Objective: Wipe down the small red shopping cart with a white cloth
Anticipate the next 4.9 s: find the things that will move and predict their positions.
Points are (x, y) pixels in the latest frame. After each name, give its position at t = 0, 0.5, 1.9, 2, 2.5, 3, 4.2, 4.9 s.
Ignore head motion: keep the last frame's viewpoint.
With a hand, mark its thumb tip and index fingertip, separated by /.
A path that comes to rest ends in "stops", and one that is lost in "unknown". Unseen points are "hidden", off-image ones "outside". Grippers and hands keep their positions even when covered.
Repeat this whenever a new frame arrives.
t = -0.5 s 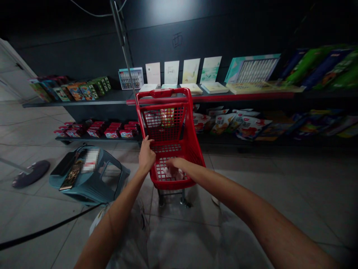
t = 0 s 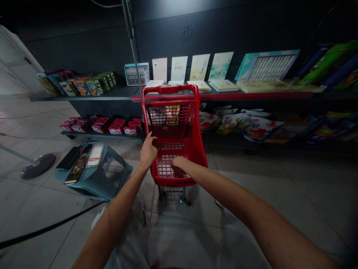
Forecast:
white cloth: hidden (162, 170) (181, 160) (182, 158) (196, 153) (182, 165) (167, 161) (172, 153)
left hand: (152, 146)/(158, 139) (152, 145)/(158, 139) (149, 140)/(155, 136) (150, 139)/(155, 136) (178, 171)/(174, 175) (172, 172)/(168, 174) (148, 168)/(145, 172) (166, 179)/(160, 182)

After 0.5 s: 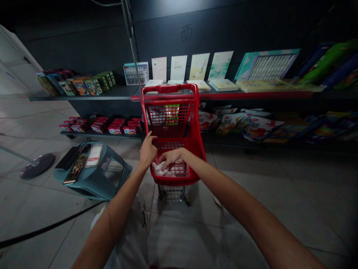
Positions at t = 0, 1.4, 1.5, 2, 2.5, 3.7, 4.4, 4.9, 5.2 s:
small red shopping cart: (173, 134) (169, 131) (170, 131) (172, 133) (171, 133) (173, 140) (176, 140) (176, 140) (179, 140)
white cloth: (162, 170) (181, 160) (181, 158) (195, 153) (182, 165) (166, 161) (172, 153) (181, 144) (191, 139)
left hand: (151, 145)/(158, 139) (148, 139)/(154, 136) (149, 138)/(154, 135) (177, 171)/(174, 175) (171, 172)/(167, 174) (147, 168)/(144, 172) (165, 179)/(159, 182) (154, 177)/(148, 181) (158, 173)/(150, 177)
right hand: (161, 174)/(158, 169) (189, 165)/(186, 166) (190, 164)/(186, 164) (203, 160)/(194, 151) (189, 176)/(184, 171) (174, 172)/(168, 169) (178, 165)/(172, 159) (185, 154)/(180, 149) (194, 147)/(191, 145)

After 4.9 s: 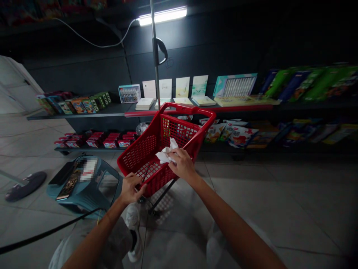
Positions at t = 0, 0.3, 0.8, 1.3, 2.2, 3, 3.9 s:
small red shopping cart: (163, 149) (166, 149) (172, 147) stops
white cloth: (167, 152) (175, 148) (193, 137) (203, 132) (166, 162) (200, 140) (174, 165)
left hand: (145, 184)/(140, 189) (149, 181)/(142, 185) (154, 179)/(146, 180) (149, 176)/(142, 178) (154, 177)/(148, 178) stops
right hand: (171, 161)/(167, 158) (179, 155)/(176, 154) (194, 146)/(191, 142) (204, 140)/(203, 134) (167, 173)/(163, 167) (202, 151)/(200, 143) (168, 176)/(166, 166)

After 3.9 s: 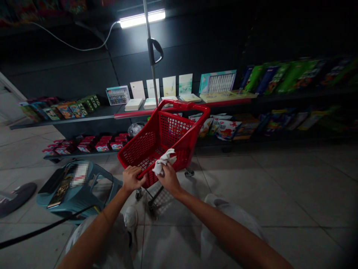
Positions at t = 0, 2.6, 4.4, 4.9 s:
white cloth: (164, 161) (161, 169) (191, 146) (177, 162)
right hand: (159, 172)/(156, 164) (157, 173)/(160, 170) (190, 148)/(192, 145) unknown

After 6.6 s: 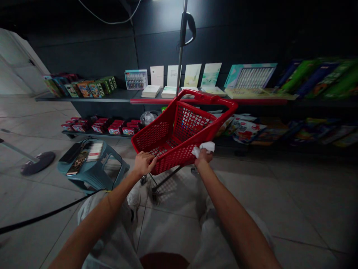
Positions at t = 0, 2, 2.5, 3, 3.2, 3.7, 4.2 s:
white cloth: (204, 149) (219, 134) (198, 127) (179, 136) (187, 131) (212, 122) (210, 122)
left hand: (156, 158)/(153, 164) (158, 159)/(153, 165) (154, 158)/(147, 164) (149, 156)/(140, 160) (147, 154)/(144, 156) (144, 149)/(145, 150) (163, 151)/(161, 143)
right hand: (202, 148)/(204, 147) (215, 137)/(216, 134) (197, 133)/(192, 129) (177, 142)/(174, 140) (186, 138)/(183, 134) (213, 132)/(210, 124) (207, 132)/(204, 125)

